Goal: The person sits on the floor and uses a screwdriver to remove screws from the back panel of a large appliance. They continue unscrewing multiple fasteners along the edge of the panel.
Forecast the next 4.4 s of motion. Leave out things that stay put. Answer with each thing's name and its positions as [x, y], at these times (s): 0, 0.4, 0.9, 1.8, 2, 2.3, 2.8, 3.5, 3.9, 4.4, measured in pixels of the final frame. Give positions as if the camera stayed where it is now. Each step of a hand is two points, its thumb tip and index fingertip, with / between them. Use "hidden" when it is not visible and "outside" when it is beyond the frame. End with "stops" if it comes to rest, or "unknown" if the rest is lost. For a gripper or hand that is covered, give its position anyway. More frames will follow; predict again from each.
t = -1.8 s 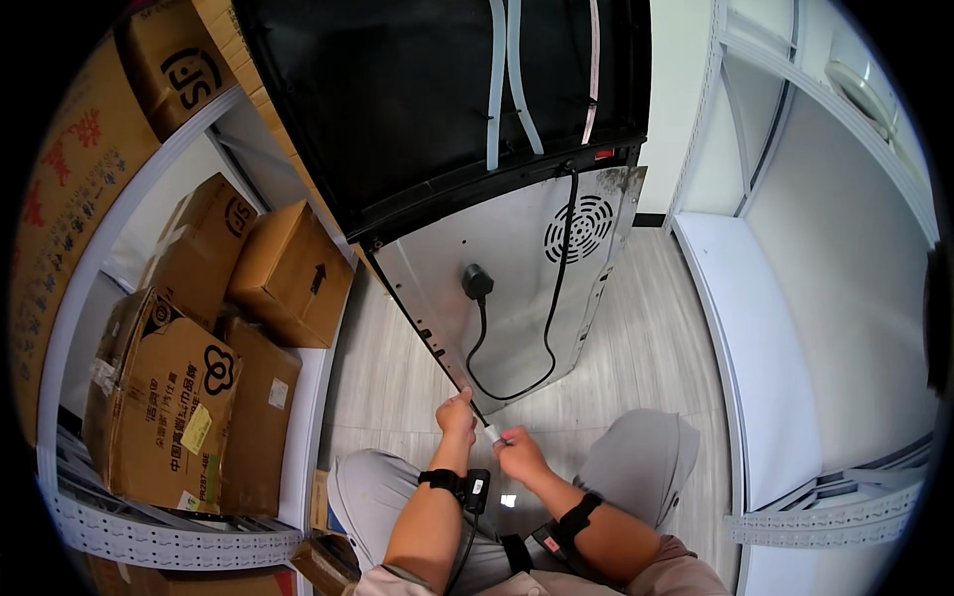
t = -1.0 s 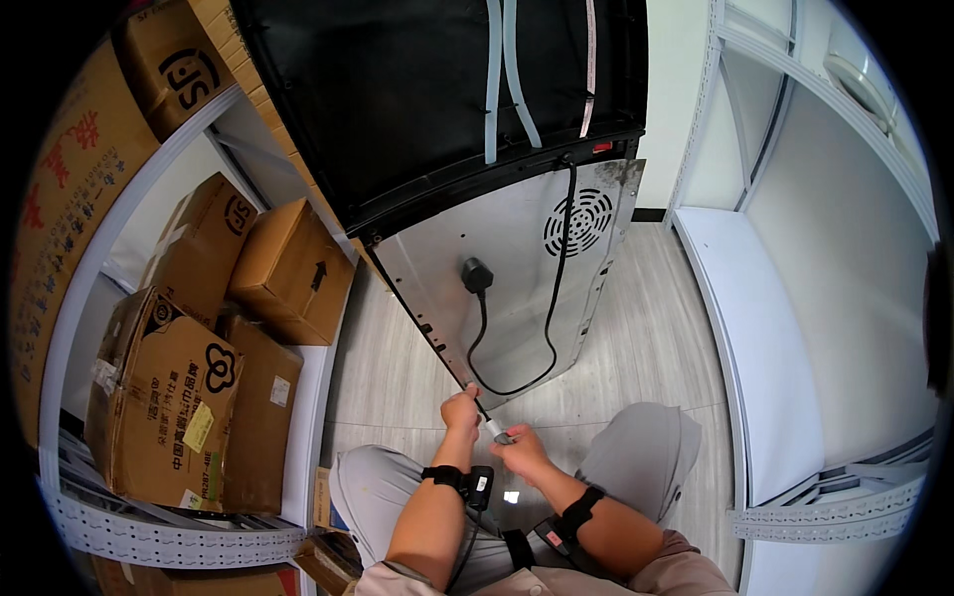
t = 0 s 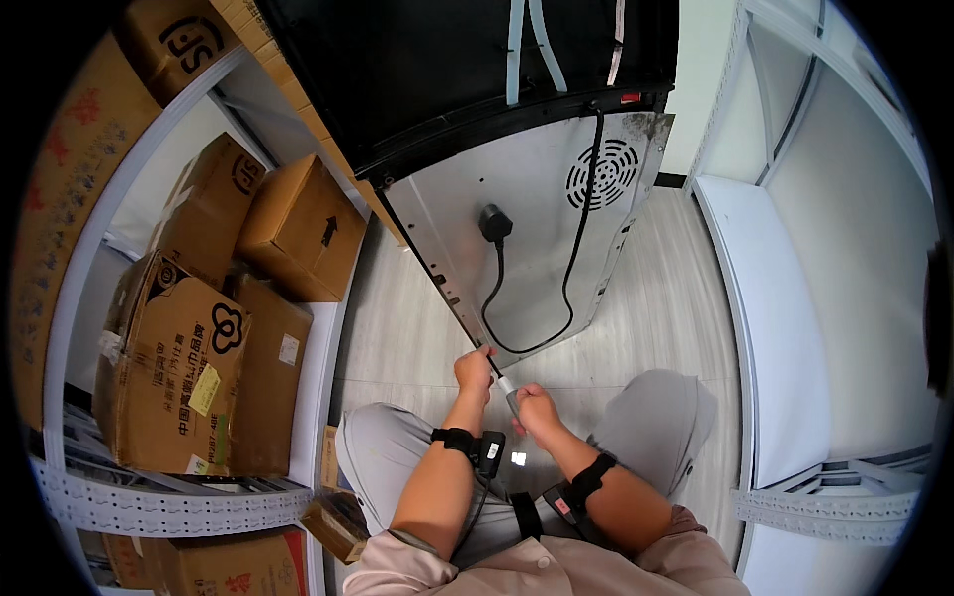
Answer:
screwdriver with gray and white handle: [502, 381] [503, 382] [501, 381] [501, 379] [502, 377] [501, 381] [505, 388] [572, 356] [628, 328] [660, 300]
handful of small metal screws: hidden hidden hidden hidden hidden hidden hidden [516, 337] [594, 320] [601, 303]
left hand: [487, 344]/[494, 354] [491, 344]/[490, 355] [477, 337]/[486, 345] [474, 336]/[481, 342] [474, 337]/[480, 342] [473, 337]/[478, 341] [476, 338]/[480, 345] [517, 316]/[532, 320] [598, 299]/[605, 294] [595, 277]/[606, 293]
right hand: [519, 391]/[515, 395] [508, 398]/[519, 392] [513, 395]/[518, 391] [512, 396]/[520, 392] [513, 396]/[520, 389] [512, 401]/[520, 391] [520, 402]/[526, 397] [592, 373]/[599, 371] [640, 354]/[643, 351] [666, 325]/[667, 317]

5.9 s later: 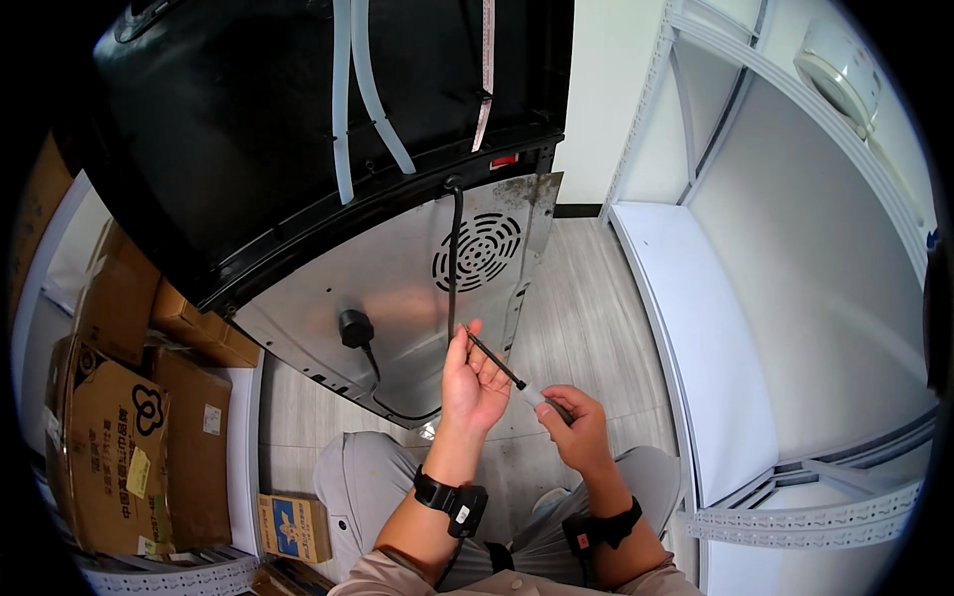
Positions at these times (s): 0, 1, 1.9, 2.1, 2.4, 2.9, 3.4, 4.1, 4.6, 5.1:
left hand: [458, 328]/[478, 325] [460, 331]/[476, 330] [501, 360]/[507, 365] [504, 362]/[509, 366] [507, 366]/[508, 366] [503, 363]/[502, 364] [503, 358]/[503, 360] [507, 364]/[516, 367] [512, 361]/[513, 370] [515, 361]/[516, 368]
right hand: [541, 409]/[543, 401] [534, 411]/[523, 414] [543, 421]/[552, 412] [548, 421]/[552, 410] [543, 422]/[542, 411] [538, 417]/[539, 406] [536, 414]/[538, 403] [534, 406]/[540, 406] [542, 405]/[547, 406] [538, 409]/[550, 402]

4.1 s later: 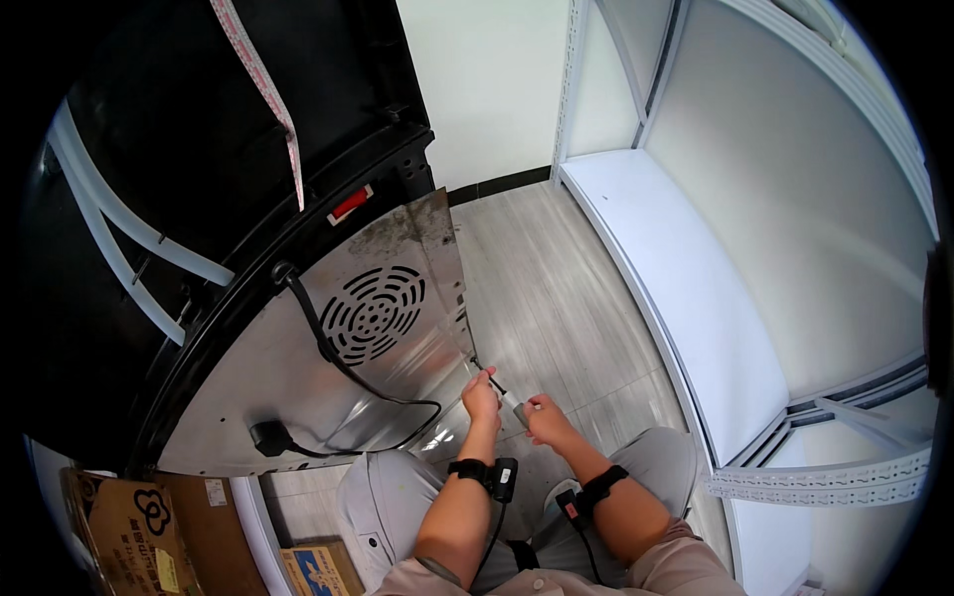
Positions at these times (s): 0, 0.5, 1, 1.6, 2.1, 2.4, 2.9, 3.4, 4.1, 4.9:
screwdriver with gray and white handle: [507, 395] [510, 393] [513, 391] [511, 391] [542, 381] [549, 367] [525, 386] [552, 382] [529, 383] [530, 386]
handful of small metal screws: hidden hidden hidden hidden hidden [481, 387] hidden hidden [446, 380] hidden
left hand: [482, 369]/[494, 370] [488, 365]/[491, 373] [491, 364]/[495, 371] [477, 357]/[481, 359] [482, 360]/[486, 362] [477, 370]/[490, 363] [449, 374]/[470, 394] [453, 356]/[466, 370] [437, 359]/[442, 345] [451, 353]/[460, 348]
right hand: [520, 409]/[528, 405] [529, 405]/[536, 403] [526, 410]/[538, 400] [532, 406]/[535, 408] [566, 398]/[567, 402] [586, 377]/[585, 394] [580, 389]/[565, 404] [598, 387]/[580, 392] [573, 388]/[562, 391] [575, 389]/[562, 400]

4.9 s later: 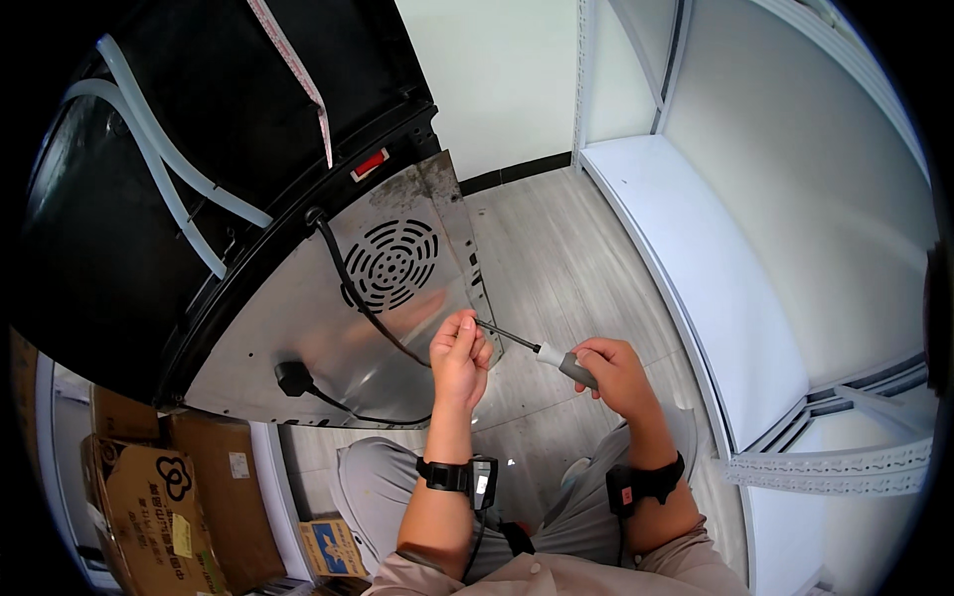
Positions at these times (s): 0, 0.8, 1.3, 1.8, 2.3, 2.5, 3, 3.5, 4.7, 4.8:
screwdriver with gray and white handle: [540, 350] [542, 347] [532, 351] [537, 349] [541, 348] [542, 355] [535, 362] [532, 372] [522, 369] [522, 370]
left hand: [465, 318]/[473, 314] [464, 318]/[472, 313] [462, 317]/[470, 310] [472, 316]/[482, 301] [470, 328]/[478, 330] [480, 336]/[486, 335] [487, 330]/[494, 336] [497, 339]/[499, 341] [494, 339]/[492, 335] [494, 339]/[493, 336]
right hand: [582, 352]/[571, 365] [581, 355]/[575, 352] [567, 357]/[563, 362] [564, 363]/[563, 367] [566, 363]/[566, 366] [565, 366]/[567, 369] [554, 370]/[557, 375] [546, 388]/[553, 383] [537, 389]/[543, 384] [537, 389]/[542, 384]

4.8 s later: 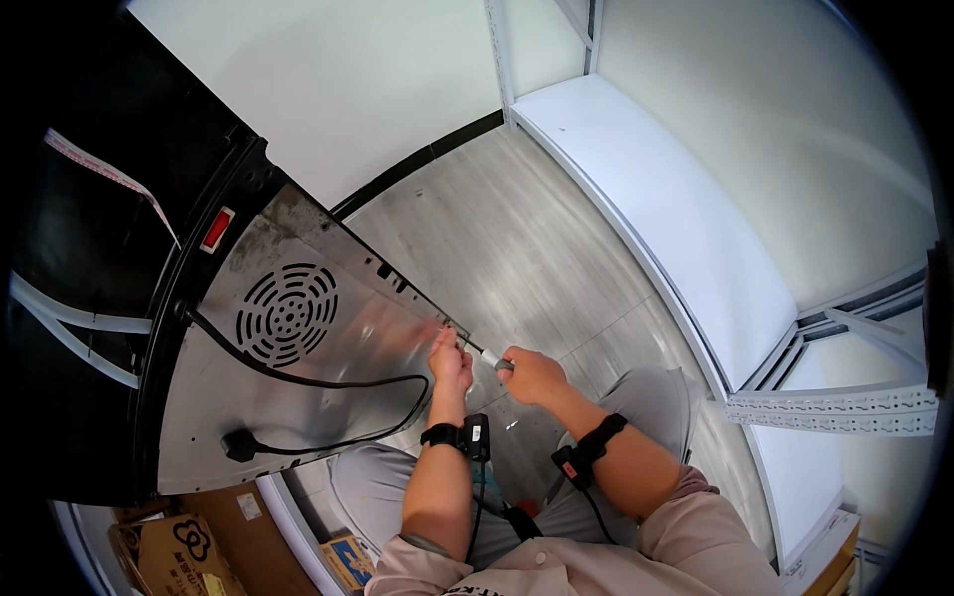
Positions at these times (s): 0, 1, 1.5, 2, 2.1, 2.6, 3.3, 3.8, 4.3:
left hand: [451, 326]/[450, 322] [450, 325]/[448, 320] [450, 325]/[449, 322] [441, 329]/[441, 322] [441, 328]/[440, 320] [426, 323]/[435, 323] [424, 321]/[433, 319] [426, 321]/[434, 321] [432, 318]/[433, 320]

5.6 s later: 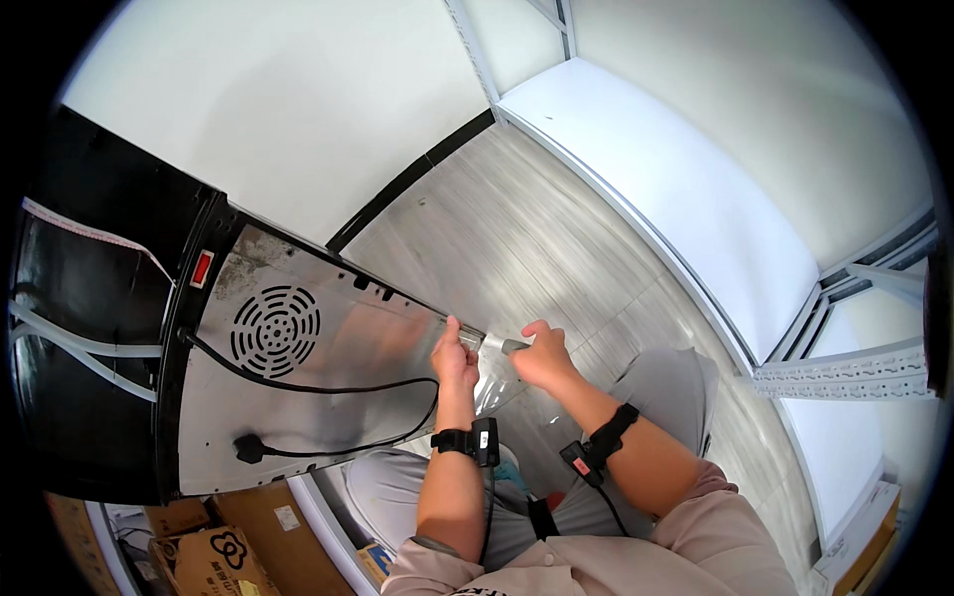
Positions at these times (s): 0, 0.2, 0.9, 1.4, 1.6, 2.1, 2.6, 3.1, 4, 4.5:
screwdriver with gray and white handle: [489, 340] [487, 340] [487, 346] [490, 345] [487, 346] [491, 344] [492, 343] [500, 339] [445, 349] [428, 413]
handful of small metal screws: hidden hidden hidden hidden hidden hidden hidden hidden [450, 384] [431, 391]
left hand: [448, 318]/[461, 323] [448, 317]/[462, 323] [453, 322]/[468, 324] [452, 319]/[465, 325] [450, 321]/[464, 323] [446, 319]/[450, 319] [447, 317]/[452, 317] [447, 316]/[452, 315] [415, 359]/[445, 355] [392, 367]/[443, 358]
right hand: [515, 347]/[529, 336] [525, 340]/[534, 335] [515, 352]/[524, 347] [515, 344]/[524, 340] [511, 344]/[518, 345] [513, 350]/[520, 345] [515, 349]/[520, 345] [519, 342]/[530, 342] [464, 366]/[469, 344] [452, 407]/[447, 396]

